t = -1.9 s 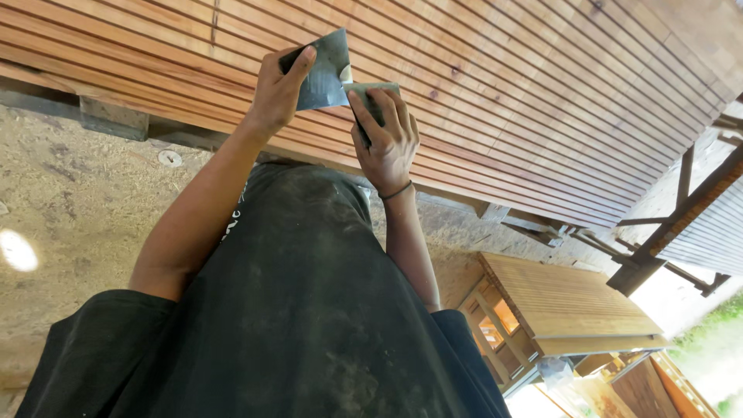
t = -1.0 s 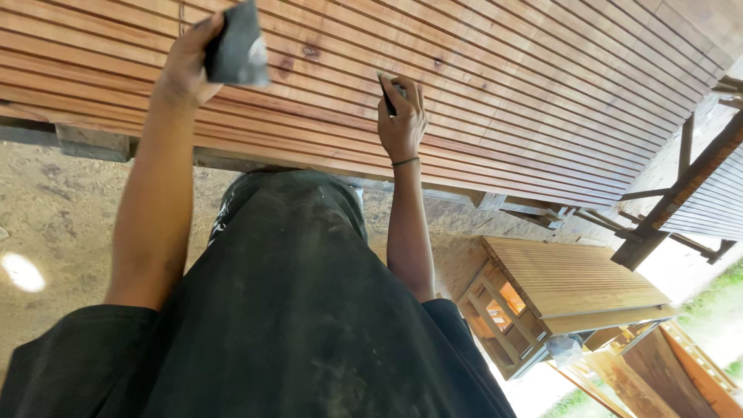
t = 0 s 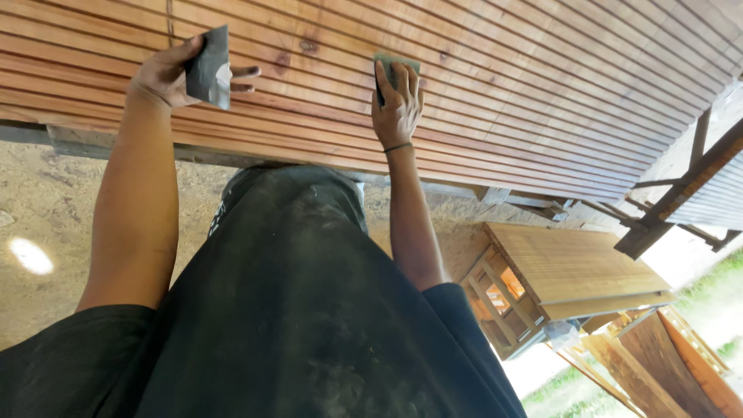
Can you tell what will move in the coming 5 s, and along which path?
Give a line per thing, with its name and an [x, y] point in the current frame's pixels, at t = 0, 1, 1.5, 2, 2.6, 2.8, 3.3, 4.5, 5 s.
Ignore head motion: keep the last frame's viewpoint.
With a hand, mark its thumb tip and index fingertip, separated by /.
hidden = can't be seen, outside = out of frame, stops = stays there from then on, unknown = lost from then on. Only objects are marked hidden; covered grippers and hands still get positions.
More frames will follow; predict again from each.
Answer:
dark metal scraper with putty blob: [209, 69] [209, 73] [211, 72] [212, 75] stops
small dark metal scraper: [396, 77] [360, 73] [400, 63] [399, 62] [412, 70] [384, 60] [410, 90] [396, 75] [427, 93]
right hand: [375, 91]/[376, 63] [355, 78]/[357, 54] [386, 77]/[385, 47] [383, 80]/[385, 48] [405, 73]/[403, 50] [378, 69]/[382, 45] [402, 103]/[405, 78] [388, 85]/[393, 59] [420, 105]/[422, 79]

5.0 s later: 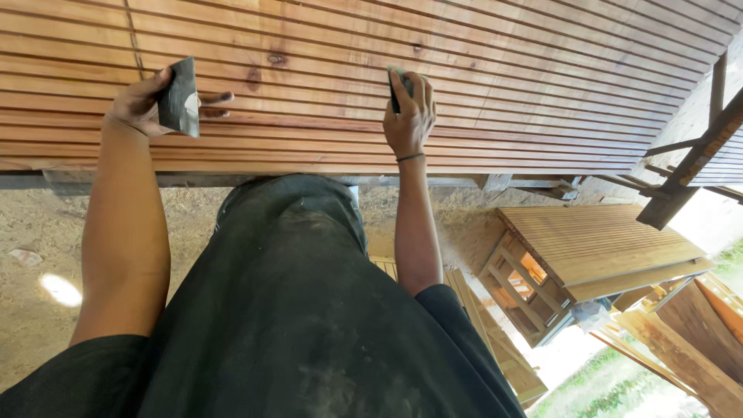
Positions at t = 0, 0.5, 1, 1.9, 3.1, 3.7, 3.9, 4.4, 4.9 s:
dark metal scraper with putty blob: [179, 98] [175, 99] [174, 100] [174, 95] [216, 100] [193, 195] [208, 201] [220, 175] [326, 103]
small dark metal scraper: [399, 87] [426, 79] [433, 74] [409, 56] [373, 117] [381, 12] [378, 13] [409, 14] [398, 100]
left hand: [165, 74]/[187, 77] [163, 72]/[183, 74] [159, 74]/[174, 81] [158, 74]/[175, 83] [162, 91]/[193, 73] [153, 199]/[168, 179] [174, 205]/[186, 190] [188, 172]/[199, 160] [301, 89]/[314, 86]
right hand: [394, 100]/[392, 74] [415, 91]/[413, 66] [422, 90]/[415, 63] [399, 70]/[408, 50] [368, 119]/[358, 109] [375, 16]/[392, 10] [373, 17]/[388, 10] [405, 18]/[415, 14] [411, 112]/[395, 91]

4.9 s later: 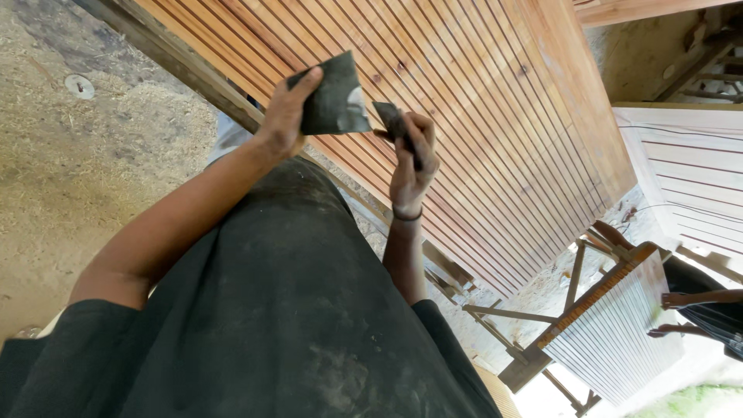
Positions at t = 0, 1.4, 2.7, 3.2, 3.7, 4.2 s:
dark metal scraper with putty blob: [331, 98] [255, 130] [277, 49] [245, 62] outside outside
small dark metal scraper: [394, 124] [395, 48] [343, 124] [293, 122] [361, 101] [367, 49]
left hand: [318, 72]/[328, 79] [244, 98]/[244, 99] [245, 6]/[253, 5] [240, 31]/[265, 47] outside outside
right hand: [399, 140]/[395, 116] [408, 54]/[390, 42] [348, 132]/[335, 99] [271, 136]/[262, 111] [356, 107]/[359, 86] [359, 59]/[368, 34]

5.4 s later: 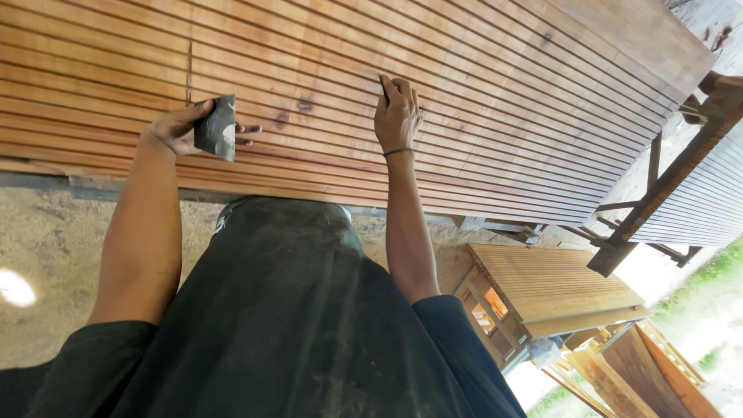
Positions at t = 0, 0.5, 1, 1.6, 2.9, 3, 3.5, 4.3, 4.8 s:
small dark metal scraper: [387, 91] [356, 87] [378, 71] [386, 67] [379, 89] [384, 88] [349, 81] [384, 106] [389, 104]
right hand: [382, 86]/[380, 68] [355, 85]/[354, 67] [370, 82]/[370, 55] [382, 73]/[382, 56] [373, 99]/[365, 77] [382, 93]/[376, 76] [352, 89]/[349, 69] [375, 113]/[375, 87] [380, 114]/[371, 91]

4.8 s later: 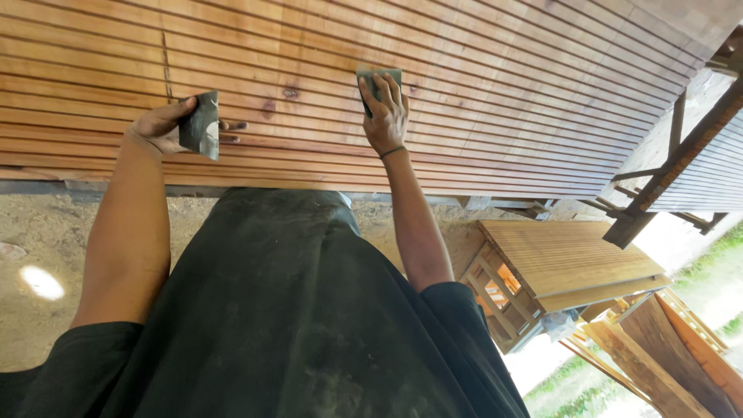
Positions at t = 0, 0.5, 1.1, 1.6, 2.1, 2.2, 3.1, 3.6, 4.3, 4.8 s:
dark metal scraper with putty blob: [200, 125] [203, 122] [202, 124] [206, 130] [207, 136] [204, 133] [199, 120] [208, 127] [210, 125] [261, 115]
small dark metal scraper: [378, 88] [372, 80] [381, 77] [382, 42] [384, 36] [391, 35] [364, 18] [382, 30] [361, 19] [357, 120]
left hand: [191, 96]/[207, 103] [194, 104]/[219, 112] [200, 99]/[214, 110] [200, 109]/[221, 116] [199, 111]/[217, 117] [197, 107]/[215, 114] [192, 103]/[218, 112] [198, 100]/[220, 106] [203, 95]/[221, 100] [232, 95]/[258, 84]
right hand: [370, 100]/[358, 75] [370, 91]/[368, 72] [374, 89]/[371, 64] [376, 57]/[373, 27] [374, 50]/[377, 17] [376, 53]/[376, 18] [363, 31]/[361, 5] [373, 44]/[363, 10] [361, 25]/[359, 3] [368, 123]/[364, 94]

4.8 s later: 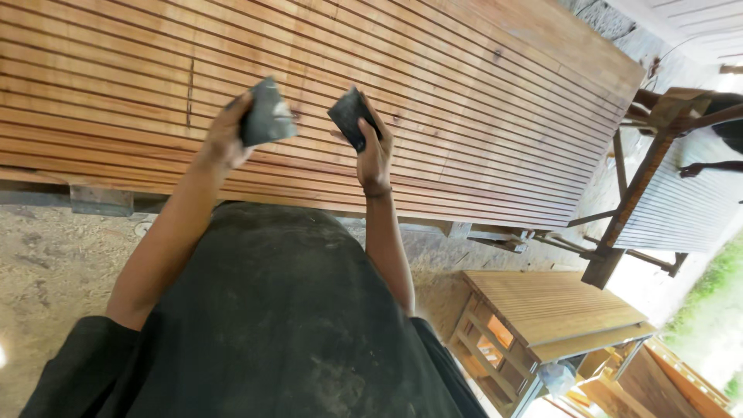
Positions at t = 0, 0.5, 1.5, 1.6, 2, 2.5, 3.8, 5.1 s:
dark metal scraper with putty blob: [267, 115] [339, 152] [304, 128] [293, 111] [198, 53] [217, 54] stops
small dark metal scraper: [353, 117] [392, 187] [352, 159] [345, 155] [374, 75] [371, 25] [369, 46] [362, 53]
left hand: [245, 94]/[266, 90] [322, 130]/[335, 133] [300, 105]/[294, 122] [281, 87]/[285, 91] [178, 26]/[201, 34] [207, 30]/[230, 40] [211, 30]/[237, 39] [211, 25]/[239, 37]
right hand: [362, 120]/[359, 96] [393, 208]/[385, 187] [346, 177]/[331, 159] [342, 174]/[327, 158] [370, 79]/[361, 61] [370, 31]/[368, 16] [367, 49]/[359, 32] [357, 61]/[356, 36]

